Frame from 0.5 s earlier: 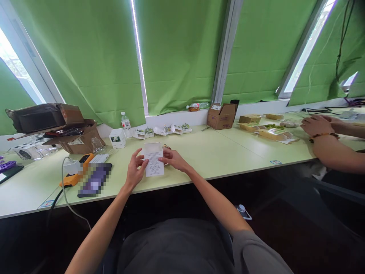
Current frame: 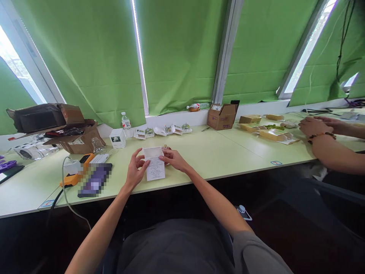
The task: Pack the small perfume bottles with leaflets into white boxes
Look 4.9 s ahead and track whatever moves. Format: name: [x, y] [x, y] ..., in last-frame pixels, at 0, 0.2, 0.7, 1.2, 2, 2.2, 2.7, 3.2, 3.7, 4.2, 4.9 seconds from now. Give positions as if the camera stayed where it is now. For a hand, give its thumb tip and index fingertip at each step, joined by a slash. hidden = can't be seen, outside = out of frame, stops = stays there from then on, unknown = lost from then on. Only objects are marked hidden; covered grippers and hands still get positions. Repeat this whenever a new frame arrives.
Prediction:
white perfume box with pink flower print: [155, 164] [155, 164] [155, 165] [155, 165] [156, 165] [156, 163] [154, 156] [151, 153] [150, 152] [149, 153] [143, 153]
left hand: [149, 162]/[142, 150] [149, 163]/[143, 151] [149, 163]/[146, 153] [149, 163]/[145, 152] [149, 162]/[142, 150] [151, 163]/[145, 151] [153, 164]/[150, 156] [150, 162]/[148, 154] [149, 161]/[145, 152] [147, 161]/[146, 150] [144, 158]/[139, 148]
right hand: [161, 159]/[158, 158] [161, 156]/[159, 158] [162, 155]/[159, 157] [161, 157]/[159, 156] [160, 162]/[158, 157] [161, 159]/[159, 154] [160, 160]/[159, 148] [158, 169]/[157, 146] [157, 168]/[153, 151] [157, 167]/[155, 149] [158, 166]/[154, 157]

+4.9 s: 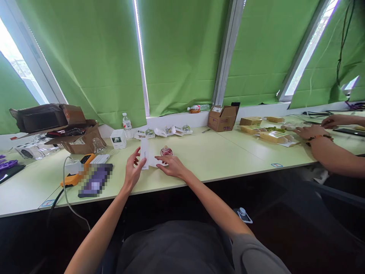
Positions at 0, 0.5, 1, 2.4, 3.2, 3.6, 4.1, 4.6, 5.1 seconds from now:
white perfume box with pink flower print: [144, 154] [141, 151] [136, 153] [129, 163] stops
white folding cardboard insert: [155, 158] [155, 158] [155, 158] [155, 158] [160, 163] [164, 162] [163, 162] [159, 153] [159, 154]
small round pink perfume bottle: [167, 153] [167, 153] [166, 153] [159, 152] [160, 148] [165, 145] stops
left hand: [144, 159]/[140, 149] [144, 159]/[138, 149] [141, 158]/[133, 152] [160, 177]/[160, 168] [161, 175]/[162, 171] [157, 171]/[156, 163] [153, 169]/[154, 160] [153, 165]/[151, 169] [155, 165]/[155, 168]
right hand: [158, 167]/[155, 158] [160, 166]/[157, 165] [167, 155]/[169, 146] [165, 160]/[168, 151] [164, 153]/[170, 146] [169, 150]/[178, 154] [172, 161]/[176, 161] [174, 155]/[175, 154] [169, 158]/[170, 160]

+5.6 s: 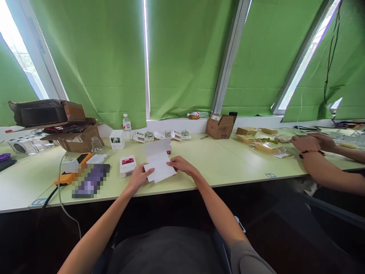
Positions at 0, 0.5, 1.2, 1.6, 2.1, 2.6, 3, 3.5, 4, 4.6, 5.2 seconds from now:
white folding cardboard insert: [159, 160] [159, 160] [161, 160] [162, 166] [162, 162] [162, 162] [162, 165] [162, 168] [162, 165] [157, 158] [158, 157]
left hand: [155, 168]/[154, 168] [154, 167]/[153, 170] [151, 163]/[154, 162] [149, 162]/[153, 162] [147, 161]/[154, 165] [153, 165]/[154, 162] [151, 165]/[152, 165] [150, 163]/[155, 162] [151, 164]/[153, 162] [147, 161]/[148, 158] [153, 166]/[152, 158]
right hand: [166, 164]/[171, 170] [166, 163]/[168, 168] [168, 161]/[169, 161] [169, 161]/[166, 159] [168, 160]/[167, 161] [168, 160]/[167, 158] [168, 161]/[167, 159] [169, 162]/[165, 159] [169, 161]/[165, 160] [166, 166]/[162, 165] [166, 161]/[163, 166]

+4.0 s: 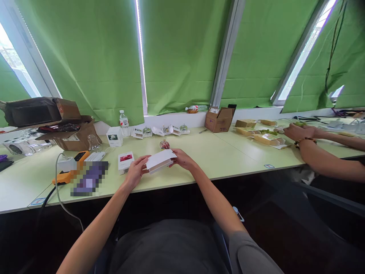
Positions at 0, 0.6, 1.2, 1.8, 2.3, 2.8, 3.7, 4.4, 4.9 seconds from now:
white perfume box with pink flower print: [125, 161] [125, 161] [125, 161] [125, 161] [125, 161] [125, 159] [138, 157] [145, 162] [159, 171]
white folding cardboard insert: [160, 161] [156, 154] [156, 153] [156, 153] [158, 154] [158, 153] [158, 153] [160, 149] [162, 146]
left hand: [148, 159]/[151, 157] [145, 157]/[146, 154] [151, 161]/[150, 154] [154, 163]/[150, 154] [153, 162]/[151, 155] [141, 164]/[136, 157] [135, 166]/[139, 158] [153, 174]/[150, 161] [163, 194]/[165, 166]
right hand: [167, 157]/[163, 156] [164, 161]/[160, 161] [164, 156]/[162, 161] [164, 153]/[162, 160] [163, 157]/[165, 162] [163, 156]/[165, 161] [163, 157]/[164, 161] [165, 152]/[166, 157] [167, 149]/[167, 153]

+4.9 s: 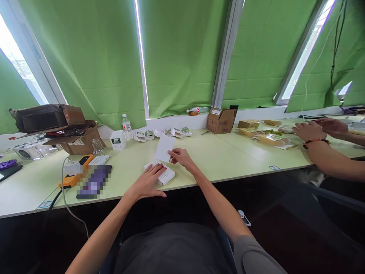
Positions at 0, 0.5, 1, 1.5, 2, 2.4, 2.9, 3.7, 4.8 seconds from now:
white perfume box with pink flower print: [161, 174] [170, 179] [159, 168] [156, 165] [156, 165] [157, 165] [156, 165] [158, 168] [158, 168]
white folding cardboard insert: [164, 148] [166, 148] [166, 147] [167, 146] [166, 146] [169, 146] [170, 143] [164, 145] [165, 143]
left hand: [166, 197]/[167, 169] [166, 189]/[177, 177] [158, 169]/[156, 158] [153, 166]/[145, 152] [153, 166]/[151, 156] [154, 166]/[149, 154] [154, 166]/[148, 153] [155, 167]/[150, 154] [155, 168]/[150, 154]
right hand: [169, 152]/[169, 156] [170, 151]/[170, 155] [170, 151]/[170, 155] [170, 151]/[171, 155] [170, 152]/[170, 155] [171, 150]/[172, 154] [172, 149]/[174, 152] [170, 148]/[169, 145] [169, 150]/[169, 148]

